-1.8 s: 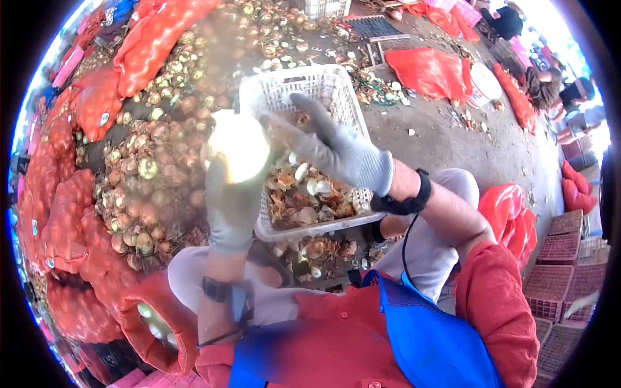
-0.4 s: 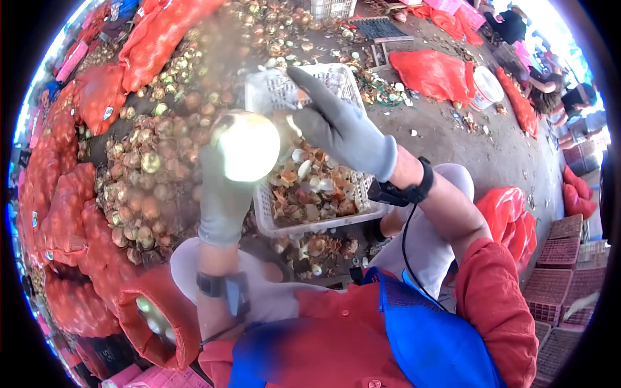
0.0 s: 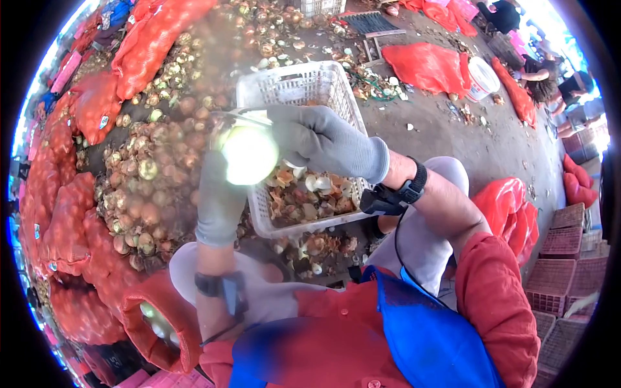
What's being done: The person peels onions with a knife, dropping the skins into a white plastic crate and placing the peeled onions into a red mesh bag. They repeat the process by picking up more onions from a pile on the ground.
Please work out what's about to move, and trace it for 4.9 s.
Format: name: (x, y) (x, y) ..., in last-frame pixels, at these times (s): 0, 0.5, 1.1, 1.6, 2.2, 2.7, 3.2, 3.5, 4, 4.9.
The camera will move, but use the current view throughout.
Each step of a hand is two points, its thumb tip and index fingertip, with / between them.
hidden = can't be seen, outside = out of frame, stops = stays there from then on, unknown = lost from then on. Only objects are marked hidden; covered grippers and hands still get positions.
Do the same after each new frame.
curved knife: (246, 118) (269, 96) (281, 111) (233, 140) (280, 89) (240, 133) (281, 111) (279, 112) (298, 109) (261, 130)
partly peeled white onion: (248, 152) (245, 155) (233, 134) (247, 130) (262, 142) (247, 133) (266, 143) (273, 156) (286, 154) (241, 137)
left hand: (209, 149)/(239, 122) (208, 147)/(229, 116) (249, 147)/(231, 116) (261, 144)/(244, 117) (270, 156)/(260, 130) (255, 149)/(253, 122) (269, 161)/(262, 132) (281, 179)/(271, 138) (281, 174)/(276, 143) (232, 161)/(237, 126)
right hand: (277, 134)/(254, 121) (276, 124)/(287, 85) (282, 127)/(289, 73) (271, 150)/(250, 107) (301, 95)/(290, 78) (284, 148)/(278, 95) (281, 150)/(282, 114) (290, 165)/(281, 135) (302, 158)/(299, 140) (286, 141)/(275, 88)

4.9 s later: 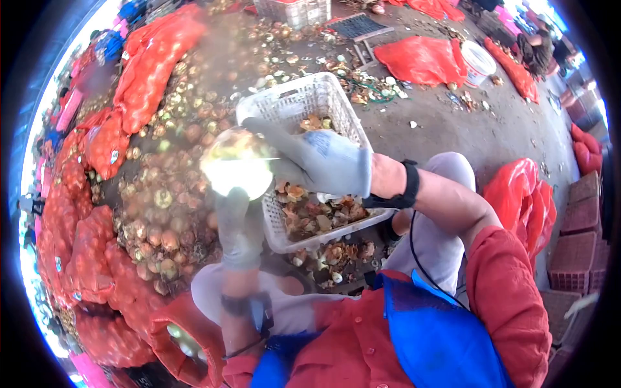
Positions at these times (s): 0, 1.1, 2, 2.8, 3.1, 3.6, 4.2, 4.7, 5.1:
curved knife: (254, 158) (283, 103) (277, 107) (276, 92) (272, 124) (254, 159) (258, 156) (267, 150) (275, 152)
partly peeled white onion: (239, 165) (143, 342) hidden hidden hidden hidden hidden hidden hidden
white onion half: hidden (274, 136) (272, 147) (268, 127) (263, 155) (241, 151) (244, 172) (257, 164) (247, 176)
left hand: (233, 189)/(235, 155) (146, 362)/(130, 317) (253, 162)/(260, 144) (244, 158)/(234, 143) (262, 162)/(259, 142) (233, 158)/(258, 132) (248, 185)/(233, 156) (241, 175)/(255, 141) (241, 190)/(248, 150)
right hand: (279, 164)/(261, 117) (280, 129)/(286, 142) (278, 143)/(273, 126) (281, 115)/(281, 143) (272, 157)/(268, 139) (278, 166)/(263, 114) (282, 164)/(262, 146) (285, 163)/(267, 144) (287, 141)/(315, 177)

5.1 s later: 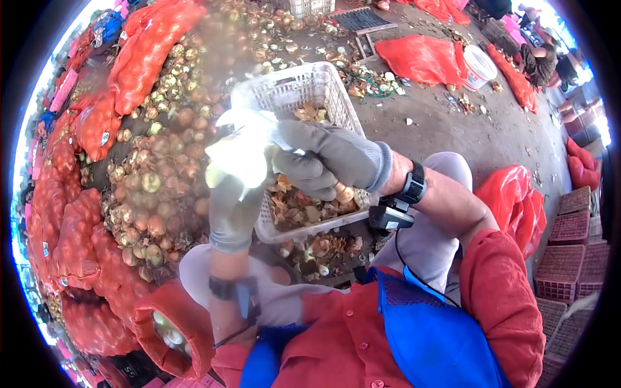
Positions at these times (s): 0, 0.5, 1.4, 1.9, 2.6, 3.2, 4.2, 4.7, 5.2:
curved knife: (272, 136) (265, 112) (259, 142) (332, 168) (321, 157) (284, 154) (282, 104) (239, 126) (290, 149)
white onion half: (239, 160) (235, 166) (193, 203) (263, 227) (242, 239) hidden hidden hidden hidden
large onion: hidden hidden hidden hidden hidden hidden (212, 193) (157, 144) (251, 145)
left hand: (232, 175)/(242, 133) (240, 181)/(243, 142) (216, 209)/(170, 124) (311, 244)/(238, 151) (260, 241)/(236, 210) (153, 296)/(144, 288) (206, 188)/(209, 187) (126, 143)/(160, 107) (227, 132)/(245, 107)
right hand: (285, 125)/(312, 165) (287, 117)/(297, 149) (248, 181)/(240, 158) (325, 220)/(318, 190) (355, 154)/(353, 149) (300, 167)/(290, 168) (285, 129)/(266, 121) (264, 144)/(243, 145) (285, 164)/(301, 180)

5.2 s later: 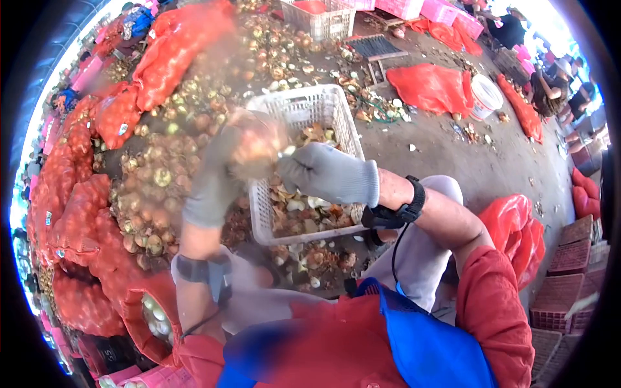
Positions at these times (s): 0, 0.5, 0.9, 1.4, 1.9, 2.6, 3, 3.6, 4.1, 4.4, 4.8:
curved knife: (286, 152) (262, 166) (258, 124) (270, 106) (241, 75) (245, 143) (282, 130) (293, 118) (300, 140) (288, 121) (273, 167)
large onion: (254, 144) (241, 142) (237, 146) (224, 133) (222, 128) (235, 141) (259, 156) (255, 160) (260, 170) (238, 150) (200, 132)
left hand: (237, 130)/(254, 114) (227, 131)/(234, 120) (212, 133)/(233, 119) (224, 151)/(222, 113) (241, 142)/(214, 111) (234, 145)/(245, 123) (252, 163)/(248, 139) (265, 169)/(247, 145) (269, 179)/(252, 143) (249, 164)/(230, 129) (184, 151)/(198, 126)
right hand: (280, 163)/(293, 181) (260, 160)/(265, 189) (259, 129)/(266, 148) (260, 133)/(268, 143) (223, 110)/(240, 131) (290, 139)/(278, 129) (301, 128)/(292, 115) (299, 146)/(295, 135) (314, 154)/(316, 151) (297, 147)/(304, 150) (291, 181)/(290, 184)

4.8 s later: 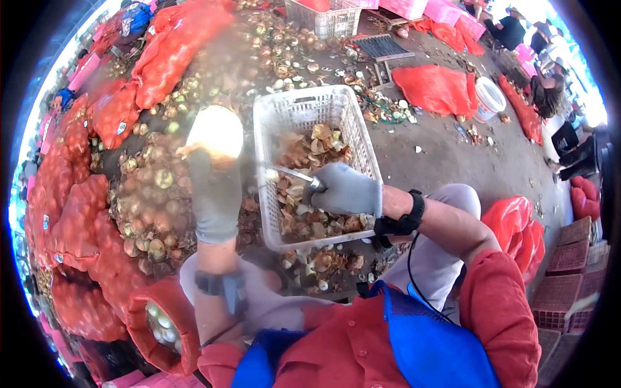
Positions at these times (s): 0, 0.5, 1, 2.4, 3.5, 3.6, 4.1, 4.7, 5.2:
curved knife: (293, 174) (249, 137) (224, 141) (285, 125) (284, 141) (287, 137) (316, 83) (318, 89) (289, 115)
large onion: (215, 136) (236, 145) (240, 142) (252, 162) (277, 179) (281, 179) (274, 137) (238, 149) (273, 163)
left hand: (199, 158)/(211, 128) (238, 168)/(226, 121) (224, 157)/(242, 118) (253, 178)/(238, 146) (291, 185)/(272, 137) (289, 190)/(269, 141) (259, 145)/(264, 115) (209, 158)/(228, 126) (301, 182)/(257, 123)
right hand: (314, 189)/(311, 192) (276, 159)/(267, 107) (272, 147)/(251, 117) (301, 152)/(289, 117) (317, 166)/(297, 134) (322, 169)/(302, 133) (314, 123)/(309, 100) (313, 125)/(311, 90) (310, 145)/(299, 123)

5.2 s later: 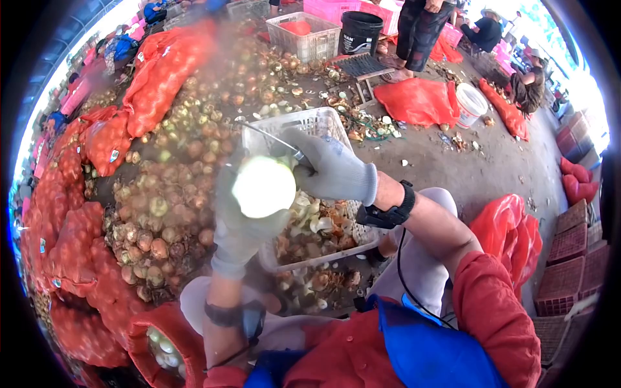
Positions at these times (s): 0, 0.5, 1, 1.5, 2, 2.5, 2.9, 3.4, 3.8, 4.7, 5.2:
curved knife: (276, 141) (285, 112) (235, 162) (269, 132) (261, 152) (270, 135) (299, 124) (276, 134) (265, 148) (239, 164) (228, 167)
large onion: (264, 186) (249, 180) (231, 173) (235, 189) (253, 188) (249, 192) (213, 175) (117, 287) (153, 345) stops
small brown onion: (207, 237) (207, 237) (207, 237) (207, 237) (207, 237) (207, 237) (207, 237) (207, 237) (207, 237) (182, 218) (149, 190)
left hand: (290, 201)/(247, 150) (221, 188)/(241, 152) (236, 179)/(228, 148) (230, 189)/(232, 157) (261, 204)/(240, 158) (255, 219)/(238, 155) (227, 175)/(205, 149) (110, 324)/(100, 294) (149, 296)/(151, 287) (231, 241)/(218, 231) (132, 186)/(157, 165)
right hand: (296, 167)/(285, 147) (296, 148)/(285, 140) (267, 176)/(261, 130) (277, 149)/(266, 131) (287, 169)/(270, 139) (293, 146)/(276, 158) (307, 130)/(302, 101) (281, 143)/(272, 126) (267, 157)/(262, 139) (245, 171)/(244, 158) (251, 189)/(223, 176)

